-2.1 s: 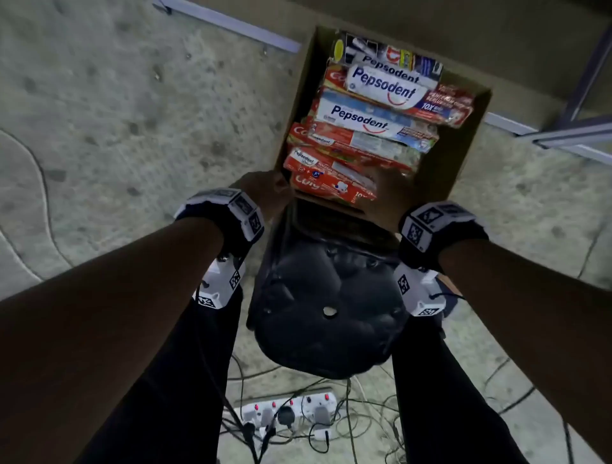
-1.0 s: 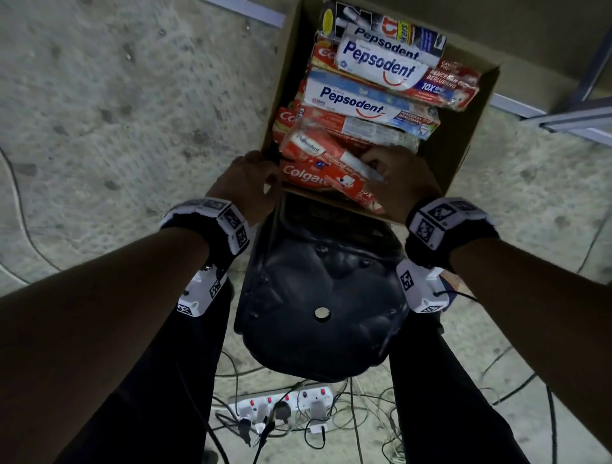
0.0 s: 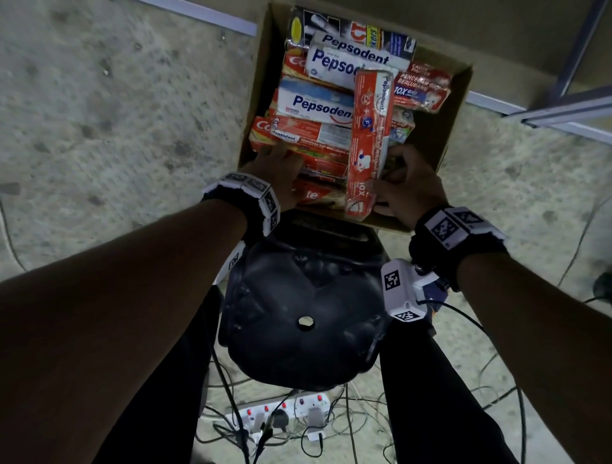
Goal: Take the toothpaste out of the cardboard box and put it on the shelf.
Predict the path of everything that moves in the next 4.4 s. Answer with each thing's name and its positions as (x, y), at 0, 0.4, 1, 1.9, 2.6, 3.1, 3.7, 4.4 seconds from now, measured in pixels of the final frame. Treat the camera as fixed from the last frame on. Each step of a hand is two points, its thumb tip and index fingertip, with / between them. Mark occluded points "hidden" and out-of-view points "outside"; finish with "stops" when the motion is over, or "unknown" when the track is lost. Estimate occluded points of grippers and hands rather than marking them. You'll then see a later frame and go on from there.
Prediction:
red Pepsodent toothpaste box: (368, 144) (379, 147) (409, 144) (370, 164) (374, 163) (424, 174) hidden hidden
red and yellow Colgate toothpaste box: (318, 194) (320, 199) (299, 181) (313, 153) (312, 154) (318, 163) hidden hidden
left hand: (304, 195)/(293, 170) (319, 189)/(299, 181) (283, 212)/(277, 204) (307, 194)/(298, 168) (314, 173)/(307, 154) (318, 192)/(308, 158) unknown
right hand: (366, 179)/(380, 157) (373, 186)/(384, 162) (397, 193)/(410, 166) (365, 194)/(379, 173) (350, 176)/(382, 153) (386, 197)/(422, 155) unknown

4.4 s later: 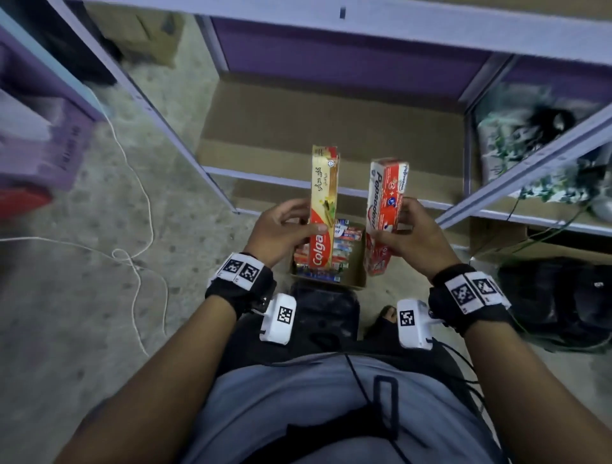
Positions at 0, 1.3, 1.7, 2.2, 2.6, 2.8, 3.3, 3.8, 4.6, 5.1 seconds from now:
red Pepsodent toothpaste box: (384, 216) outside outside outside outside outside outside outside hidden hidden
red and yellow Colgate toothpaste box: (323, 208) outside outside outside outside outside outside outside hidden hidden
left hand: (326, 227)/(315, 203) outside outside outside outside outside outside (337, 27)/outside (313, 221)/(311, 216) (303, 257)/(300, 258)
right hand: (370, 231)/(385, 204) outside outside outside outside outside outside (433, 35)/(425, 6) (367, 226)/(361, 224) (343, 255)/(342, 253)

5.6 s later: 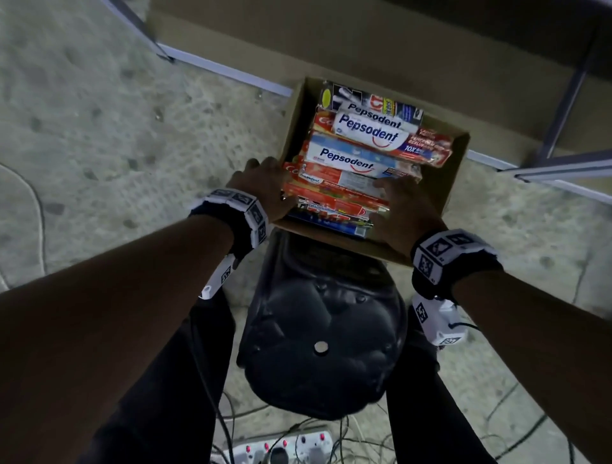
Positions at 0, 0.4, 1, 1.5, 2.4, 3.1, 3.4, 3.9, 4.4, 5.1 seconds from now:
red Pepsodent toothpaste box: (342, 182) (341, 186) (355, 200) (381, 223) (389, 225) (398, 212) (388, 213) (388, 215) (387, 216) (429, 221)
red and yellow Colgate toothpaste box: (333, 197) (333, 197) (333, 197) (336, 187) (341, 209) (353, 190) (345, 198) (349, 199) (350, 201) (382, 220)
left hand: (297, 196)/(291, 180) (293, 198)/(289, 178) (297, 193)/(294, 171) (305, 196)/(315, 169) (307, 210)/(301, 195) (323, 204)/(319, 210) (320, 215)/(318, 215) (332, 215)/(331, 207) (347, 210)/(337, 190) (360, 227)/(350, 190)
right hand: (373, 217)/(376, 185) (371, 216)/(376, 186) (387, 214)/(387, 199) (400, 249)/(396, 231) (404, 260)/(399, 238) (392, 243)/(391, 226) (376, 248)/(379, 235) (380, 238)/(388, 222) (380, 229)/(384, 211) (423, 243)/(428, 209)

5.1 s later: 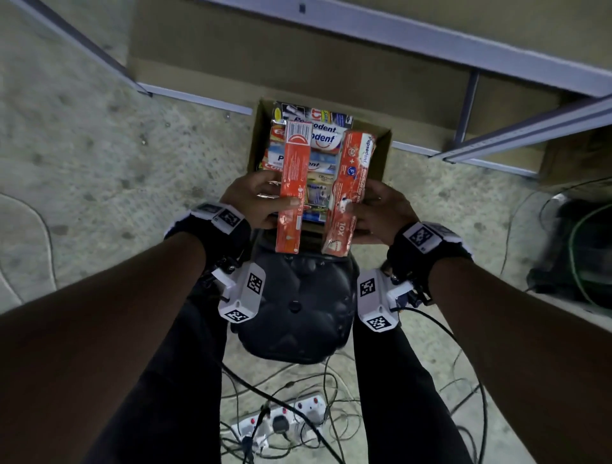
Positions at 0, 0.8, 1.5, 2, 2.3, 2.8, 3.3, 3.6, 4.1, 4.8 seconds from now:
red Pepsodent toothpaste box: (348, 194) (575, 289) hidden hidden hidden hidden hidden hidden hidden hidden
red and yellow Colgate toothpaste box: (293, 187) (240, 241) hidden hidden hidden hidden hidden hidden hidden hidden
left hand: (299, 202)/(292, 179) (278, 326)/(240, 148) unknown
right hand: (345, 208)/(348, 186) (498, 323)/(501, 202) unknown

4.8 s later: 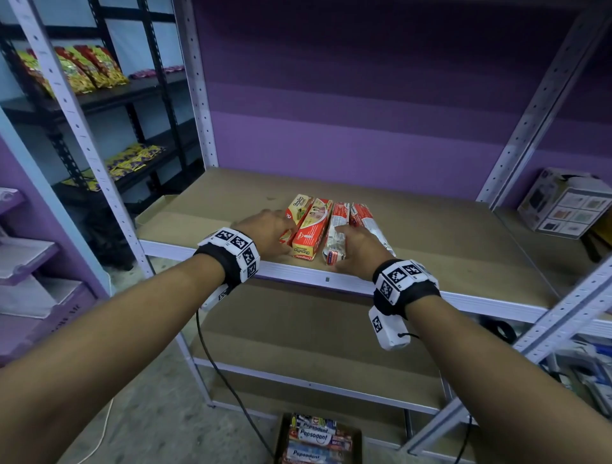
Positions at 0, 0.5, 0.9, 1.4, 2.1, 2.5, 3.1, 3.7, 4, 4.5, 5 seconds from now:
blue and white Pepsodent toothpaste box: (314, 453) (314, 453) (314, 453) (314, 453) (314, 453) (314, 453) (306, 450) (308, 452) (315, 462) outside outside
left hand: (294, 252)/(296, 232) (308, 284)/(305, 267) (314, 326)/(312, 310) (305, 417)/(303, 413) outside outside outside outside outside outside outside
right hand: (333, 268)/(338, 228) (353, 295)/(347, 269) (357, 339)/(351, 317) (347, 434)/(345, 420) outside outside/(326, 448) outside/(327, 454) (328, 458)/(327, 455) outside outside outside

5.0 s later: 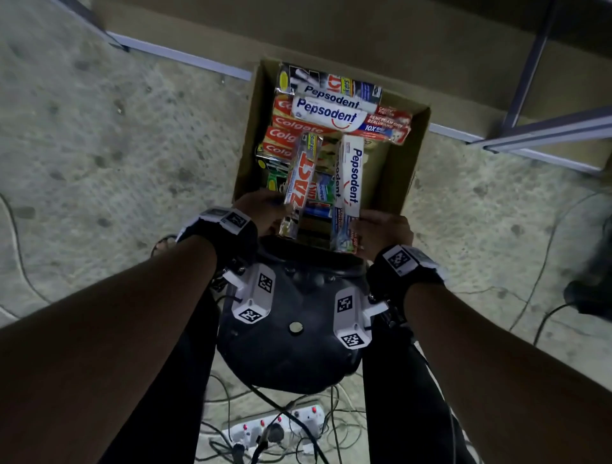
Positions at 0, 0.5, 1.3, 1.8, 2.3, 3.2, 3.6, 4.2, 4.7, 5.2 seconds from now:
blue and white Pepsodent toothpaste box: (348, 194) (348, 194) (352, 195) (383, 231) hidden hidden hidden hidden hidden hidden
shiny Zact toothpaste box: (300, 186) (302, 185) (296, 186) (294, 225) hidden hidden hidden hidden hidden hidden
left hand: (294, 208)/(291, 204) (299, 201)/(290, 196) (300, 200)/(290, 182) (302, 238)/(293, 201) unknown
right hand: (349, 220)/(349, 216) (347, 211)/(358, 203) (343, 206)/(347, 199) (363, 243)/(363, 225) outside/(516, 363) unknown

